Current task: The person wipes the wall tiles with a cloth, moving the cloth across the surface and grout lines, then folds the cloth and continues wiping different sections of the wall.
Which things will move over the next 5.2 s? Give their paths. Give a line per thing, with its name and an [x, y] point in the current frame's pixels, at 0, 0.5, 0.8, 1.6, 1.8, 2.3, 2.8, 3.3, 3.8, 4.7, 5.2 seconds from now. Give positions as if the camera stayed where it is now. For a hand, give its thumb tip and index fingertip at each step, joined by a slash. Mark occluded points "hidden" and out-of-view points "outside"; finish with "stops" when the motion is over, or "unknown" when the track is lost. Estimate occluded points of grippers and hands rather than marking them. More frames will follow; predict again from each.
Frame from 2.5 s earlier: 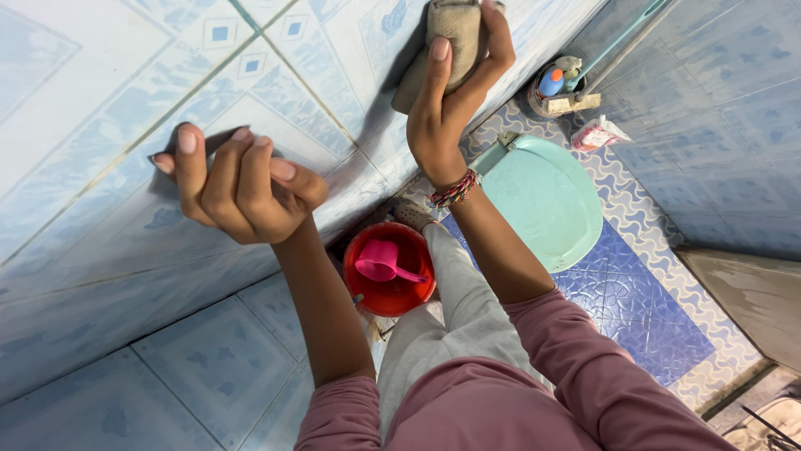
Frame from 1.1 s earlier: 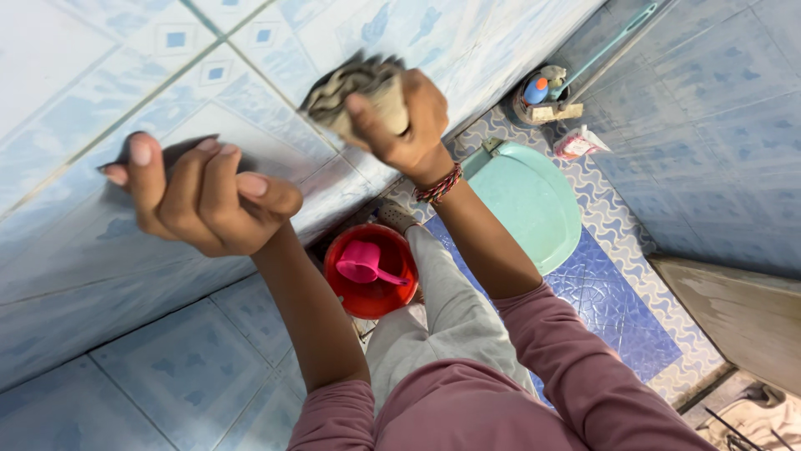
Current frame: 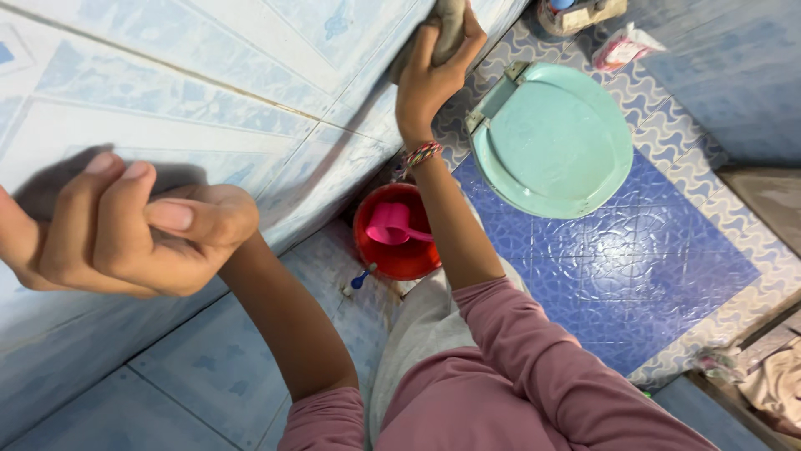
folded grey-beige cloth: [438, 31] [438, 58] [415, 75] [436, 75] [375, 120] [385, 124] [407, 111] [405, 114] [413, 21] [411, 99] [383, 128]
left hand: [165, 202]/[132, 170] [192, 187]/[169, 143] [341, 187]/[328, 162] [332, 153]/[332, 129] [338, 163]/[333, 129] [335, 167]/[331, 133] [327, 166]/[320, 132] [308, 166]/[300, 137] [311, 166]/[294, 144] [305, 149]/[270, 126] [299, 150]/[272, 125]
right hand: [435, 25]/[465, 10] [448, 42]/[465, 39] [413, 66]/[440, 52] [437, 70]/[461, 63] [363, 125]/[395, 107] [373, 127]/[406, 118] [402, 107]/[427, 97] [408, 105]/[427, 100] [405, 20]/outside [412, 92]/[426, 90] [381, 123]/[397, 118]

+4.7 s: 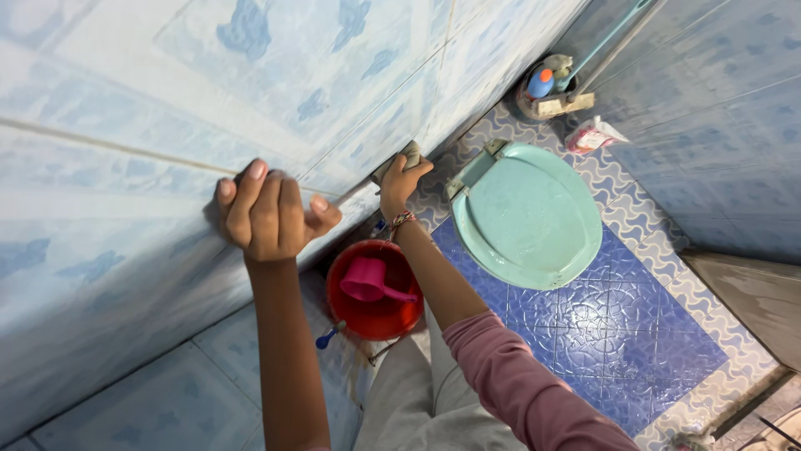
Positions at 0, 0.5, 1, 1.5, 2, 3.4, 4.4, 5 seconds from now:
folded grey-beige cloth: [402, 160] [376, 182] [408, 164] [411, 153] [424, 147] [382, 183] [439, 145] [403, 178]
left hand: [312, 196]/[286, 177] [308, 197]/[288, 176] [300, 202]/[284, 181] [304, 202]/[286, 179] [297, 204]/[280, 186] [296, 203]/[280, 183] [303, 211]/[287, 193] [293, 213]/[284, 194]
right hand: [403, 155]/[415, 154] [374, 178]/[389, 175] [406, 158]/[416, 160] [414, 152]/[419, 152] [423, 145]/[434, 144] [376, 178]/[390, 178] [449, 136]/[450, 142] [411, 161]/[413, 173]

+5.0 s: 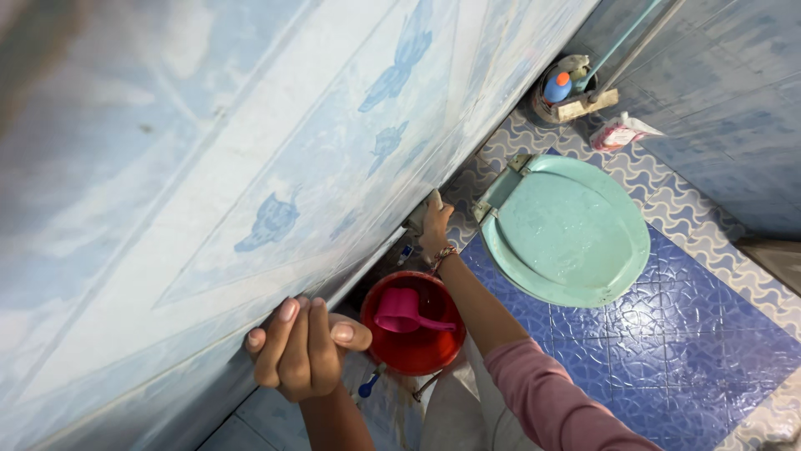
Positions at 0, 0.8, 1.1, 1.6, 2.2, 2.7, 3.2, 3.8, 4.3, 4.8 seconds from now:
folded grey-beige cloth: [428, 208] [404, 210] [423, 208] [377, 218] [291, 264] [354, 214] [299, 242] [134, 385] [279, 100] outside
left hand: [334, 325]/[320, 300] [320, 349]/[309, 319] [321, 346]/[311, 318] [287, 443]/[292, 400] outside outside outside outside outside/[169, 441] outside/[156, 441]
right hand: [434, 189]/[437, 200] [395, 211]/[422, 193] [419, 206]/[443, 193] [371, 219]/[406, 190] [270, 270]/[261, 279] [341, 232]/[368, 203] [277, 240]/[236, 253] [151, 405]/[90, 426] [296, 137]/[339, 3] outside

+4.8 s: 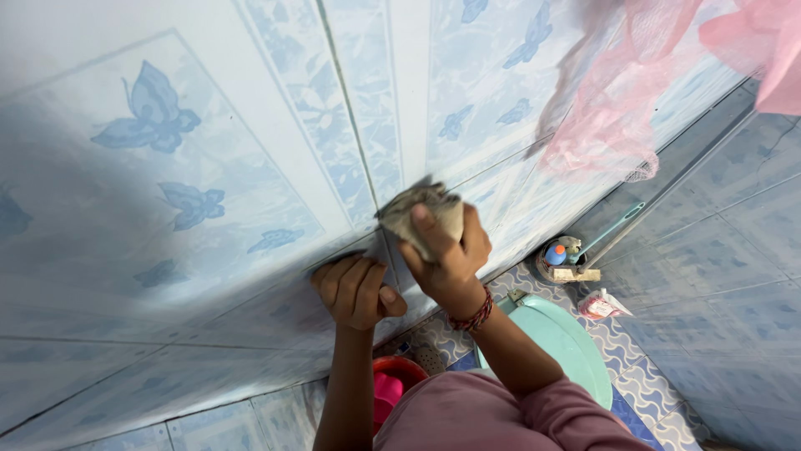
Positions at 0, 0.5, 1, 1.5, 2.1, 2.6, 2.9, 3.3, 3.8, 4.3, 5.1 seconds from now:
folded grey-beige cloth: [423, 217] [450, 169] [416, 216] [371, 176] [548, 77] [473, 50] [387, 192] [391, 56] [411, 133] [483, 61] [466, 107]
right hand: [394, 230]/[420, 205] [420, 189]/[456, 158] [384, 231]/[410, 205] [329, 213]/[362, 177] [514, 100]/[587, 64] [471, 45]/[522, 36] [353, 215]/[378, 173] [346, 44]/outside [348, 159]/[405, 110] [421, 22]/[499, 9] unknown

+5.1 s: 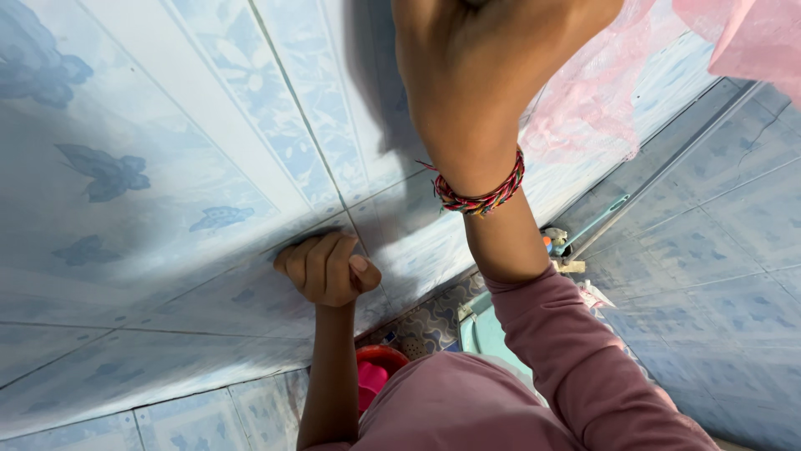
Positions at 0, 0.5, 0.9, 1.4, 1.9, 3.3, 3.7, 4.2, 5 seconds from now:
folded grey-beige cloth: [442, 67] [436, 94] [458, 128] [476, 155] [565, 50] [469, 225] [459, 258] [538, 368] outside
left hand: [354, 252]/[354, 238] [355, 250]/[353, 235] [354, 253]/[354, 236] [354, 249]/[355, 233] [352, 258]/[350, 238] [352, 254]/[352, 242] [365, 251]/[363, 240] [349, 270]/[352, 247] outside/[711, 431]

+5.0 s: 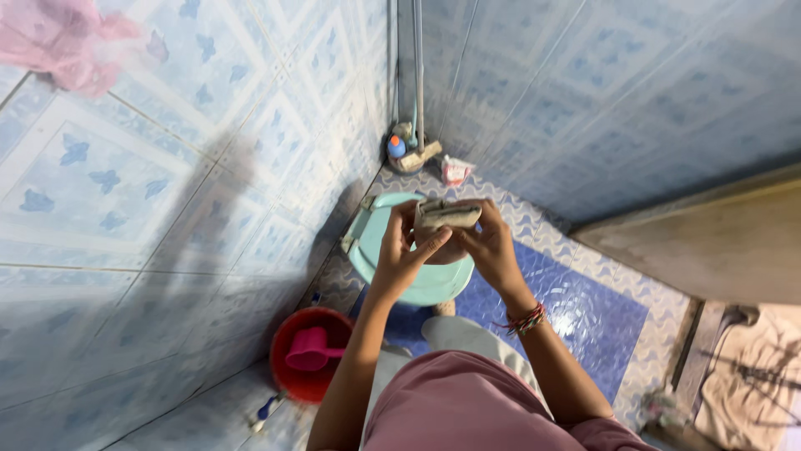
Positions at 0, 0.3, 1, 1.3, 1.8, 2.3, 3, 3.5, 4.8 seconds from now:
folded grey-beige cloth: [447, 225] [462, 219] [426, 215] [348, 184] [164, 3] outside outside [24, 117] outside
pink mesh net fabric: [60, 40] [60, 40] [60, 40] [60, 40] [60, 40] [60, 40] outside outside outside
left hand: [446, 238]/[425, 204] [459, 224]/[440, 206] [418, 220]/[400, 189] [335, 185]/[331, 160] [62, 94]/outside [57, 91]/outside outside outside outside
right hand: [448, 228]/[452, 207] [469, 226]/[477, 209] [427, 220]/[422, 196] [343, 192]/[357, 134] [176, 4]/outside outside outside [14, 159]/outside outside

